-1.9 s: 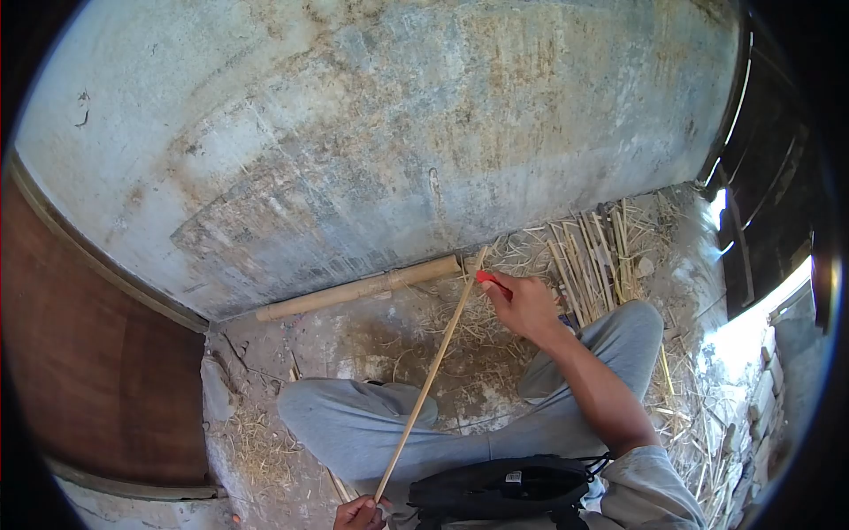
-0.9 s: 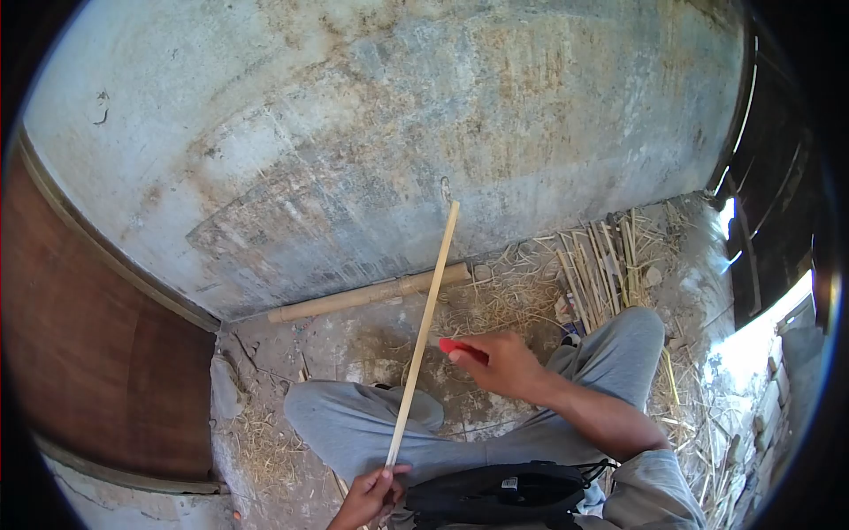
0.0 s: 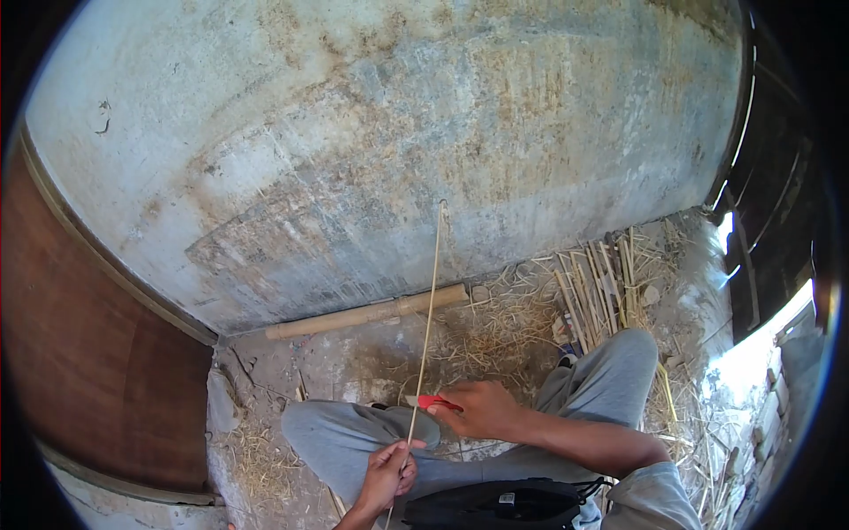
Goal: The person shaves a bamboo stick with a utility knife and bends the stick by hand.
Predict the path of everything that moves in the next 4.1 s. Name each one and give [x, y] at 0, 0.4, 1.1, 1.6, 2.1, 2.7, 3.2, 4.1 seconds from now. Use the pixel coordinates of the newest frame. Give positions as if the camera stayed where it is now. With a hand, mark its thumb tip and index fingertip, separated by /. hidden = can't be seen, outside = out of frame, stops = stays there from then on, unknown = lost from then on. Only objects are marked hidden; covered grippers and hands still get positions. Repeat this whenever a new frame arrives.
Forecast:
thin bamboo strip: [423, 360] [423, 365] [421, 377] [438, 390] [430, 388] [427, 414] [416, 419] [424, 378]
red utility knife: [431, 401] [429, 401] [431, 397] [465, 341] [460, 341] [473, 326] [507, 298] [461, 348]
left hand: [405, 442]/[424, 445] [398, 452]/[418, 458] [399, 459]/[417, 466] [402, 486]/[413, 488] [382, 506]/[386, 520] outside/[385, 527] outside [377, 503]/[374, 492]
right hand: [436, 414]/[443, 401] [434, 413]/[443, 397] [437, 409]/[445, 393] [465, 355]/[476, 349] [463, 350]/[472, 345] [474, 334]/[484, 332] [504, 304]/[513, 308] [464, 357]/[469, 350]

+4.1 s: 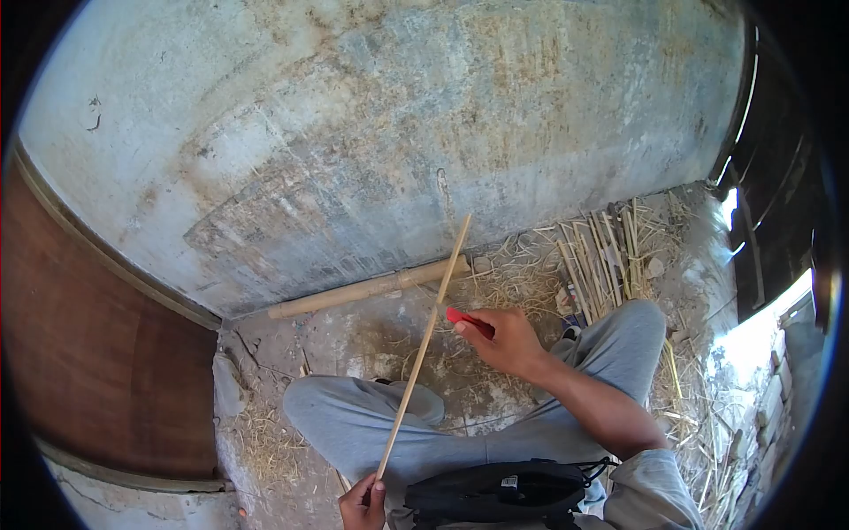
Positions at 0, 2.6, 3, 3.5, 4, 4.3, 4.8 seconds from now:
thin bamboo strip: [423, 350] [417, 400] [415, 377] [420, 375] [420, 325] [414, 309] [426, 319]
red utility knife: [459, 317] [508, 261] [487, 290] [485, 289] [452, 328] [450, 333] [439, 346]
left hand: [378, 481]/[375, 469] [358, 529]/[367, 522] [365, 509]/[362, 499] [371, 507]/[366, 499] [389, 461]/[406, 459] [396, 438]/[408, 436] [399, 447]/[413, 443]
right hand: [463, 326]/[468, 319] [513, 257]/[520, 270] [488, 292]/[488, 308] [482, 303]/[491, 293] [454, 337]/[454, 328] [452, 341]/[457, 330] [443, 359]/[451, 343]

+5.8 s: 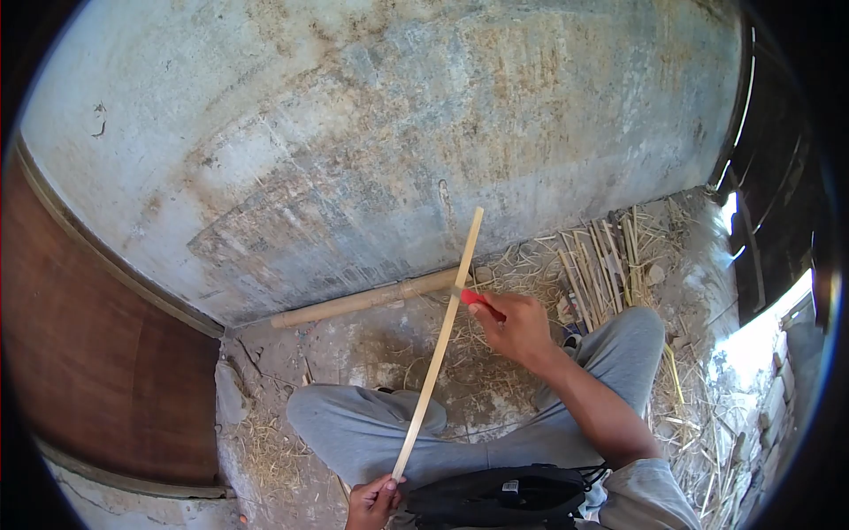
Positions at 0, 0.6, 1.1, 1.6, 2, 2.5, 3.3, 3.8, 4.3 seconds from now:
thin bamboo strip: [439, 352] [417, 367] [424, 367] [395, 365] [425, 353] [424, 353] [429, 344] [430, 346] [447, 364]
red utility knife: [474, 299] [523, 260] [485, 308] [482, 298] [440, 372] [437, 375] [442, 354] [445, 346] [475, 298]
left hand: [388, 483]/[402, 480] [364, 499]/[376, 505] [376, 475]/[384, 478] [389, 458]/[407, 462] [405, 433]/[424, 435] [406, 434]/[423, 441] [403, 452]/[420, 459] [405, 460]/[421, 466] [404, 485]/[412, 483]
right hand: [476, 309]/[485, 304] [522, 268]/[527, 267] [486, 319]/[501, 313] [485, 307]/[493, 303] [445, 382]/[446, 371] [442, 387]/[444, 370] [447, 366]/[454, 350] [450, 359]/[459, 346] [475, 308]/[481, 302]

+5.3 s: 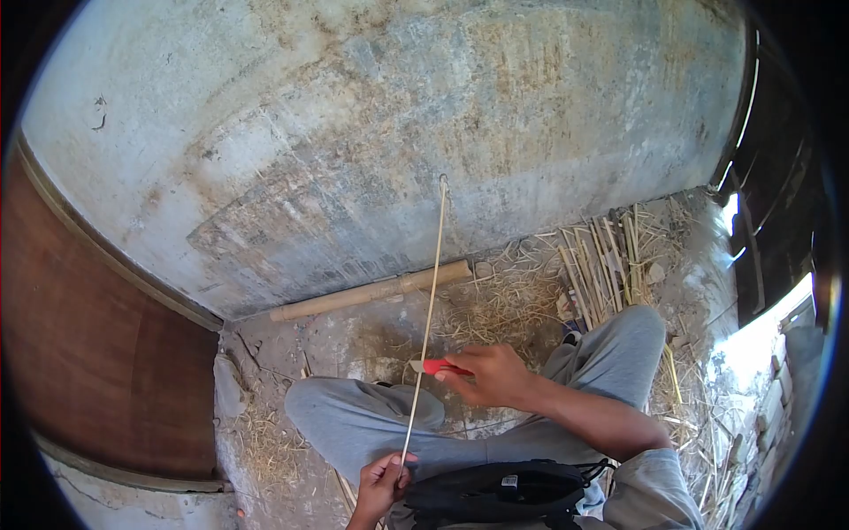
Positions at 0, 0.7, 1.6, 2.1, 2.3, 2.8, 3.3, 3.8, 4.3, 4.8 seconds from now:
thin bamboo strip: [448, 350] [446, 352] [441, 383] [408, 373] [429, 383] [451, 384] [455, 383] [411, 363] [433, 352] [451, 351]
red utility knife: [438, 367] [473, 303] [500, 272] [512, 272] [518, 263] [528, 262] [525, 258] [532, 261] [479, 310] [495, 299]
left hand: [397, 456]/[415, 458] [398, 484]/[409, 477] [374, 503]/[376, 516] [362, 499]/[371, 511] [365, 500]/[371, 512] [375, 501]/[377, 513] [374, 497]/[377, 512] [365, 487]/[375, 499] [380, 475]/[389, 476] [412, 460]/[412, 456]
right hand: [443, 381]/[449, 367] [475, 313]/[483, 307] [501, 280]/[507, 273] [489, 283]/[491, 294] [491, 274]/[493, 270] [503, 273]/[503, 275] [512, 271]/[512, 280] [512, 273]/[522, 257] [454, 326]/[457, 328] [466, 309]/[464, 314]

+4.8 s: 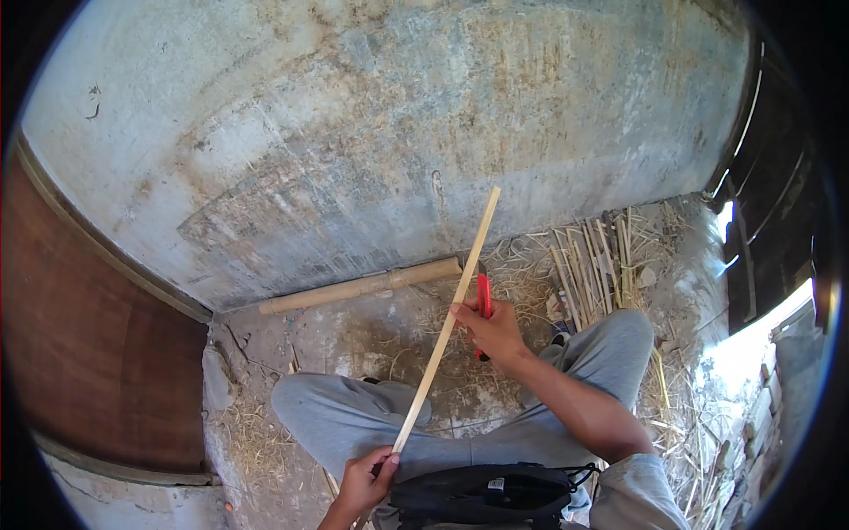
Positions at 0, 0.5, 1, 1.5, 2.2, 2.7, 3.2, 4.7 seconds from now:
thin bamboo strip: [438, 351] [427, 355] [360, 343] [333, 285] [266, 165] [307, 152] [274, 157] [436, 358]
red utility knife: [484, 299] [485, 296] [517, 277] [471, 295] [472, 302] [463, 311] [457, 315] [470, 316]
left hand: [397, 458]/[397, 455] [382, 454]/[373, 439] [347, 366]/[343, 350] [335, 296]/[331, 260] [428, 295]/[428, 273] [425, 293]/[425, 280] [417, 299]/[415, 293] [419, 380]/[427, 396]
right hand: [455, 309]/[453, 314] [455, 307]/[455, 311] [478, 280]/[482, 280] [450, 309]/[465, 299] [446, 305]/[450, 302] [440, 313]/[438, 308] [433, 320]/[438, 328] [458, 318]/[462, 304]

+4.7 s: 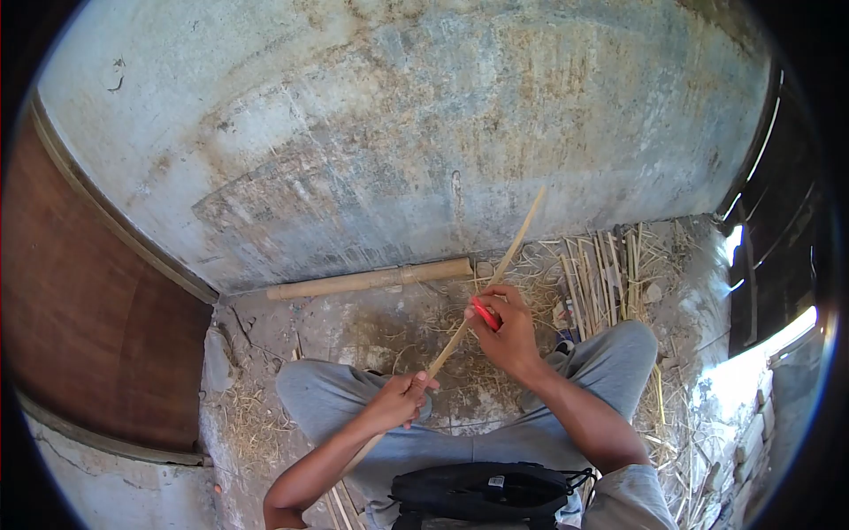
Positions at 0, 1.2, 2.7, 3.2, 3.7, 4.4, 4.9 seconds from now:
thin bamboo strip: [447, 352] [420, 345] [421, 351] [419, 356] [420, 355] [429, 346] [427, 360]
red utility knife: [484, 314] [444, 334] [437, 340] [435, 343] [437, 338] [451, 320] [459, 311]
left hand: [428, 373]/[434, 390] [411, 355]/[427, 358] [408, 373]/[424, 379] [407, 378]/[422, 386] [405, 383]/[421, 392] [400, 412]/[416, 423] [390, 436]/[406, 447]
right hand: [473, 315]/[477, 302] [446, 341]/[447, 334] [435, 347]/[444, 335] [435, 352]/[443, 338] [436, 348]/[446, 335] [450, 330]/[459, 318] [456, 320]/[465, 308]

